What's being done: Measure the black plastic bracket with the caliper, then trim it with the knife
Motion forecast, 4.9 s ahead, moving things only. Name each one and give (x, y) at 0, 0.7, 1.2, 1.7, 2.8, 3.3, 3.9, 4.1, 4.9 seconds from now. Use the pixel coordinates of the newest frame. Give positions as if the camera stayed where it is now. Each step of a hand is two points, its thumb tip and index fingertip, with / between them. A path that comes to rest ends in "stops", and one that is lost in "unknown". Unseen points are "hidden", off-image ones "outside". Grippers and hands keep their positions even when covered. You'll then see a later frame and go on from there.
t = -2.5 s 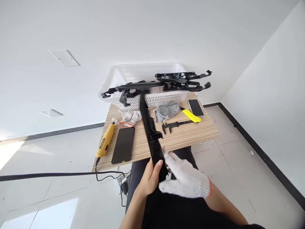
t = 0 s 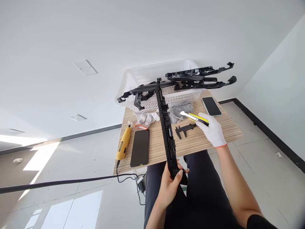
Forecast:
long black plastic bracket: (167, 130) (166, 120) (162, 101) (163, 101) (164, 98) (162, 98) (162, 100) (163, 102) (168, 102)
black caliper: (188, 128) (186, 125) (186, 137) (182, 127) (179, 128) (180, 126) (180, 126) (181, 126) (180, 129)
left hand: (181, 171)/(181, 168) (179, 152)/(177, 148) (173, 136)/(172, 131) (173, 136)/(171, 135) (173, 136)/(157, 125) (172, 136)/(161, 124) (172, 136)/(160, 124) (173, 137)/(155, 125) (174, 137)/(157, 126)

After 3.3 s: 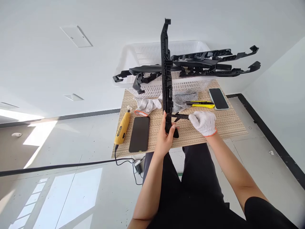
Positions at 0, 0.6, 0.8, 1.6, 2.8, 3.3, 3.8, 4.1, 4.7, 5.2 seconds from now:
long black plastic bracket: (167, 83) (167, 85) (168, 87) (174, 89) (175, 89) (176, 88) (178, 88) (176, 84) (191, 87) (187, 86)
black caliper: (183, 116) (184, 116) (184, 117) (182, 120) hidden hidden hidden hidden (179, 117) (177, 121)
left hand: (174, 126)/(163, 112) (174, 126)/(162, 112) (176, 127)/(156, 113) (176, 128)/(159, 115) unknown
right hand: (187, 114)/(193, 120) (186, 117)/(189, 103) (187, 117)/(187, 104) (186, 120)/(195, 121) (171, 128)/(172, 126) (171, 126)/(172, 125) (170, 126)/(172, 124) (171, 125)/(173, 124) (182, 116)/(180, 116) (177, 113)/(185, 123)

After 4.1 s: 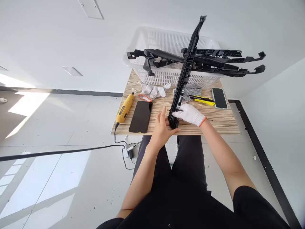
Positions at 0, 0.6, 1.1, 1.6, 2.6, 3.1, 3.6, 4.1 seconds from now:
long black plastic bracket: (184, 75) (197, 81) (194, 78) (181, 79) (173, 80) (172, 79) (174, 83) (176, 84)
black caliper: hidden (182, 106) (180, 109) (180, 115) (189, 119) (185, 123) (189, 121) (177, 123)
left hand: (177, 129)/(164, 106) (183, 124)/(172, 109) (178, 119)/(173, 121) (179, 122)/(172, 120) (173, 120)/(172, 120) (174, 119)/(172, 122) (171, 118)/(171, 119) (171, 118)/(170, 119)
right hand: (172, 113)/(173, 114) (183, 107)/(181, 107) (180, 103)/(185, 114) (180, 107)/(181, 111) (187, 121)/(190, 111) (189, 122)/(187, 117) (191, 126)/(188, 121) (176, 132)/(176, 121)

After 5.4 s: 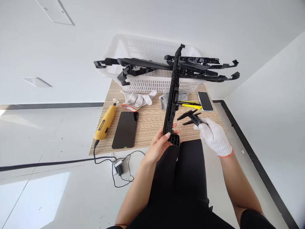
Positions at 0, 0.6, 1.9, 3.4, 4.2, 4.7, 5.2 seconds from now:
long black plastic bracket: (173, 95) (174, 99) (155, 102) (163, 99) (164, 98) (166, 99) (167, 101)
black caliper: (195, 119) (183, 117) (167, 119) (168, 122) (171, 122) (171, 125) (174, 103)
left hand: (170, 133)/(173, 125) (171, 137)/(173, 126) (155, 145)/(157, 133) (157, 143)/(150, 124) (158, 143)/(151, 124) (159, 143)/(156, 125) (165, 141)/(163, 128)
right hand: (198, 124)/(196, 128) (192, 122)/(195, 120) (185, 126)/(175, 118) (184, 128)/(175, 120) (183, 128)/(182, 120) (186, 128)/(182, 120) (186, 108)/(183, 99)

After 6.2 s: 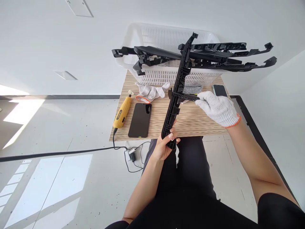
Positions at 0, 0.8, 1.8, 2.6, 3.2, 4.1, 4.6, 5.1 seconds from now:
black caliper: (186, 97) (189, 90) (188, 94) (193, 86) (194, 83) (191, 90) (200, 65) (196, 66)
left hand: (174, 134)/(170, 118) (174, 134)/(172, 120) (172, 134)/(170, 118) (167, 131)/(177, 123) (169, 129)/(174, 121) (167, 131)/(175, 122) (166, 131)/(174, 120) (166, 131)/(173, 124)
right hand: (197, 101)/(199, 98) (202, 98)/(202, 92) (200, 100)/(201, 94) (207, 93)/(207, 88) (206, 89)/(207, 85) (203, 95)/(201, 86) (214, 75)/(213, 64) (207, 74)/(209, 64)

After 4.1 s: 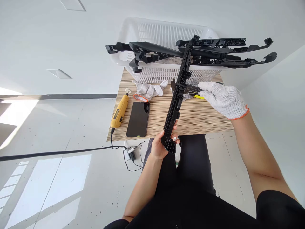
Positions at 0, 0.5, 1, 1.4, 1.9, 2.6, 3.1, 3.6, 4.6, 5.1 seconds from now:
long black plastic bracket: (178, 94) (178, 94) (177, 96) (178, 96) (178, 96) (173, 108) (172, 116) stops
black caliper: (190, 88) (198, 61) (194, 62) (198, 62) (195, 66) (187, 82) (189, 73) (186, 72) (186, 76) (185, 77)
left hand: (165, 130)/(174, 121) (165, 129)/(172, 119) (164, 130)/(171, 123) (166, 128)/(172, 126) (166, 129)/(172, 126) (167, 131)/(180, 125) stops
right hand: (202, 93)/(200, 83) (213, 72)/(212, 60) (205, 71)/(208, 61) (208, 74)/(213, 63) (208, 74)/(209, 67) (200, 84)/(198, 79) (202, 80)/(198, 70) (200, 82)/(191, 68) (196, 81)/(193, 73) (196, 81)/(193, 77)

